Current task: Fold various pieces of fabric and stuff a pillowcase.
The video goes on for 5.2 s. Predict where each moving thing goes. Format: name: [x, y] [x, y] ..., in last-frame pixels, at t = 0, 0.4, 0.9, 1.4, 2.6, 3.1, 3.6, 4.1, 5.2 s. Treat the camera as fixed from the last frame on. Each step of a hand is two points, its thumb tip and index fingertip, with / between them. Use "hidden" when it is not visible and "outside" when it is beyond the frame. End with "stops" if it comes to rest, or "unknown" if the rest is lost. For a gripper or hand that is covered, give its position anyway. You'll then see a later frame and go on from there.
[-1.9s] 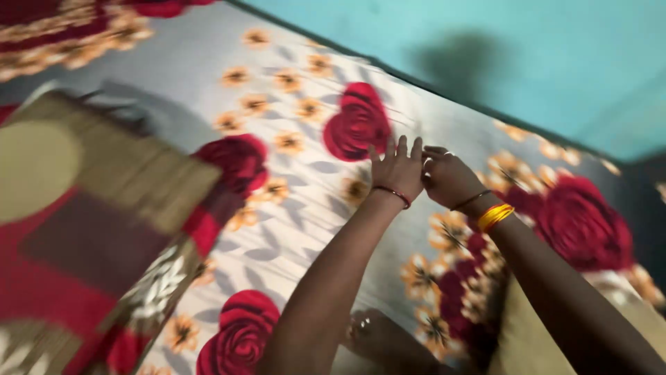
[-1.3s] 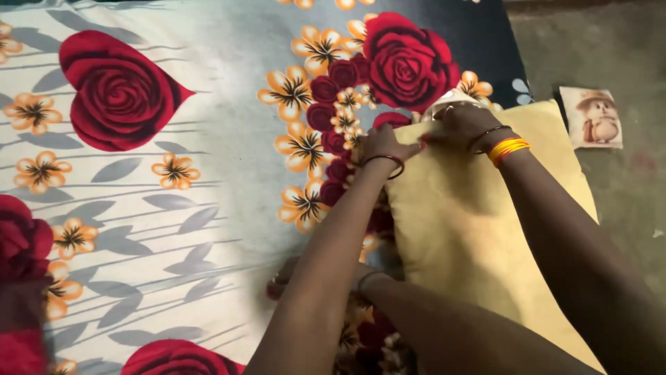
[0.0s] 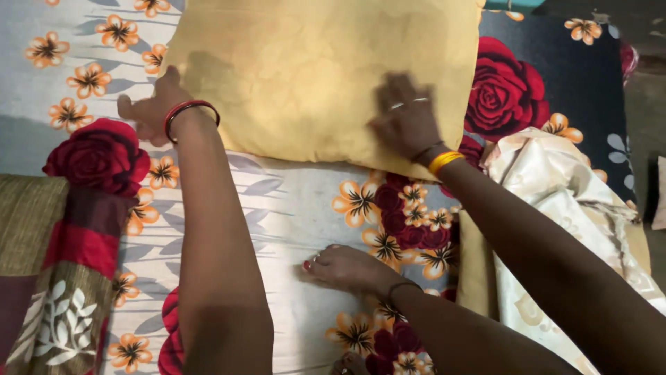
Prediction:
yellow pillow: [323, 73] [289, 179] stops
yellow pillow with a center seam: [489, 292] [489, 292] [489, 292] [489, 292] [506, 227] outside outside outside outside
white satin pillowcase with orange floral lining: [557, 229] [555, 245] [422, 105] [276, 87] [237, 37] stops
left hand: [173, 71]/[132, 102] [321, 56]/[277, 38] [348, 56]/[361, 36] [124, 28]/[108, 60] [414, 102]/[406, 56] [216, 122]/[202, 112] outside/[57, 340] outside outside
right hand: [381, 123]/[389, 91] [505, 144]/[527, 138] [356, 6]/outside [340, 117]/[334, 71] [502, 94]/[522, 115] outside outside outside [212, 296]/[183, 298]

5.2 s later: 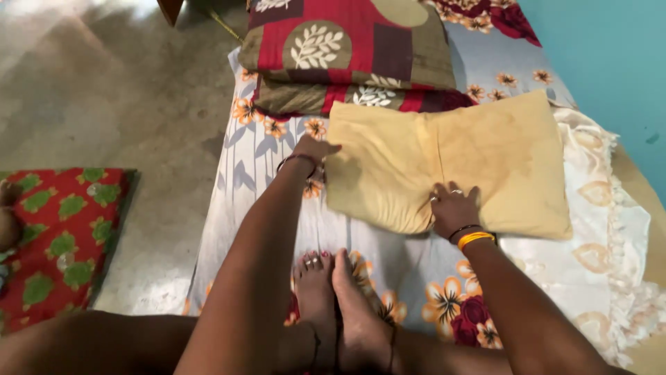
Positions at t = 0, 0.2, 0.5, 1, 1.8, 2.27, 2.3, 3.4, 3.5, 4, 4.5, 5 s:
yellow pillow with a center seam: [442, 167] [444, 171] [442, 158] [460, 105] stops
white satin pillowcase with orange floral lining: [588, 224] [588, 224] [588, 224] [588, 224] [621, 202] [470, 231] [467, 241] [426, 214] [428, 213] [418, 213] [386, 198] [358, 200]
left hand: [337, 148]/[319, 148] [344, 169]/[325, 173] [357, 165]/[343, 178] [426, 192]/[418, 155] [432, 216]/[429, 169] [399, 174]/[401, 173] [402, 173]/[405, 172] [361, 125]/[348, 125] [385, 140]/[363, 117] [336, 141]/[333, 150] [329, 202]/[334, 204] [408, 208]/[410, 209]
right hand: [439, 212]/[433, 196] [428, 233]/[423, 203] [400, 245]/[405, 197] [488, 173]/[501, 162] [660, 79]/[655, 83] [393, 186]/[392, 167] [393, 188]/[391, 170] [514, 190]/[535, 176] [529, 196]/[545, 185] [507, 194]/[519, 177] [398, 105]/[385, 96] [369, 146]/[364, 140]

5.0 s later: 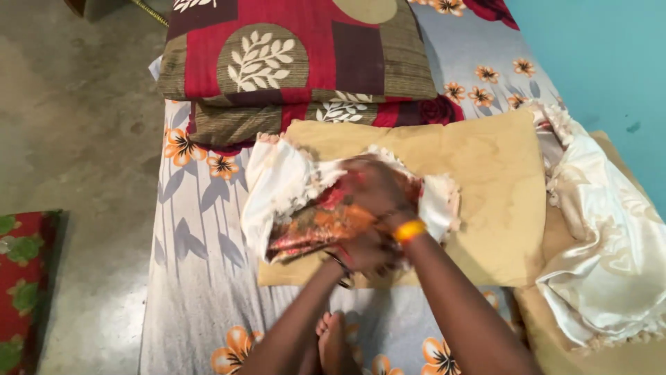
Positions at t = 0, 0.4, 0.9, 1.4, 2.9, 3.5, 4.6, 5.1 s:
yellow pillow with a center seam: [437, 198] [437, 198] [437, 198] [437, 198] [436, 201] [446, 207] [444, 211] [442, 219]
white satin pillowcase with orange floral lining: [333, 208] [339, 209] [310, 168] [292, 174] [253, 147] [236, 174] [232, 176] [247, 167]
left hand: [395, 245]/[396, 243] [258, 172]/[255, 165] [292, 195]/[281, 156] [263, 174]/[261, 169] [199, 101]/[195, 95] [296, 157]/[279, 136] [261, 167]/[241, 137] [239, 167]/[236, 138]
right hand: [342, 180]/[337, 171] [406, 190]/[408, 168] [379, 175]/[417, 143] [369, 196]/[380, 180] [353, 204]/[348, 169] [356, 184]/[358, 176] [359, 181]/[354, 182] [412, 251]/[400, 227]

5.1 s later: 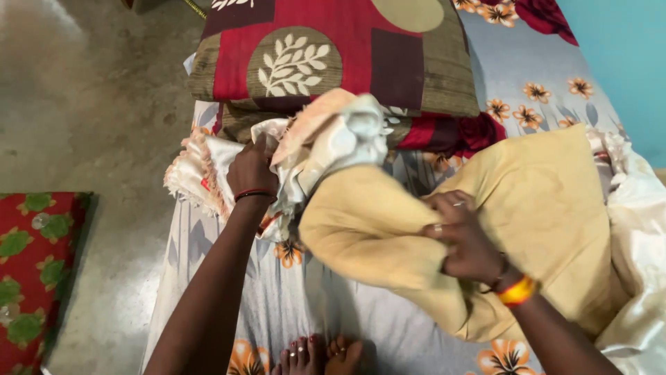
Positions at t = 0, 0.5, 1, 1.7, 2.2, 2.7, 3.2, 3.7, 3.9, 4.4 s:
yellow pillow with a center seam: [479, 229] [494, 209] [483, 201] [483, 214] [482, 225] [477, 211] [478, 216] [494, 216] [488, 213] [490, 212]
white satin pillowcase with orange floral lining: [276, 161] [276, 177] [270, 180] [284, 205] [251, 192] [254, 182] [268, 186] [319, 182] [316, 177] [312, 161]
left hand: [267, 161]/[266, 133] [340, 175]/[339, 141] [344, 197]/[351, 177] [323, 203]/[310, 203] [346, 119]/[339, 109] [371, 99]/[381, 78] [344, 129]/[339, 113] [465, 202]/[462, 194] [435, 211]/[433, 201] [342, 185]/[335, 184]
right hand: [435, 260]/[424, 235] [450, 200]/[458, 176] [406, 187]/[415, 171] [400, 189]/[410, 177] [420, 245]/[422, 222] [394, 199]/[400, 182] [389, 194]/[397, 176] [455, 186]/[460, 186] [418, 185]/[417, 180] [418, 180]/[422, 166]

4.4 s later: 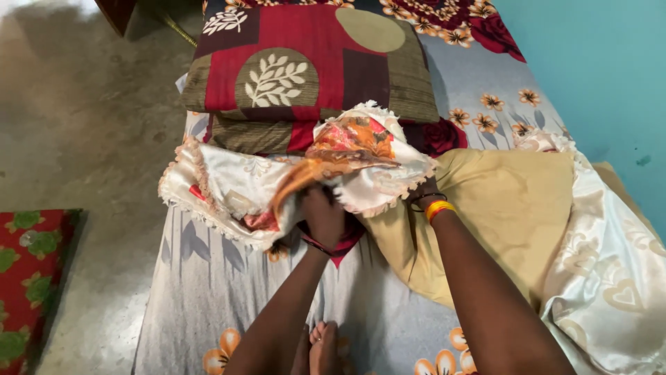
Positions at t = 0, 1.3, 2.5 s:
white satin pillowcase with orange floral lining: [302, 177] [301, 186] [298, 196]
left hand: [332, 198]/[325, 198] [332, 227]/[330, 223] [357, 235]/[342, 232]
right hand: [404, 195]/[408, 181] [414, 191]/[413, 177] [399, 197]/[393, 190]

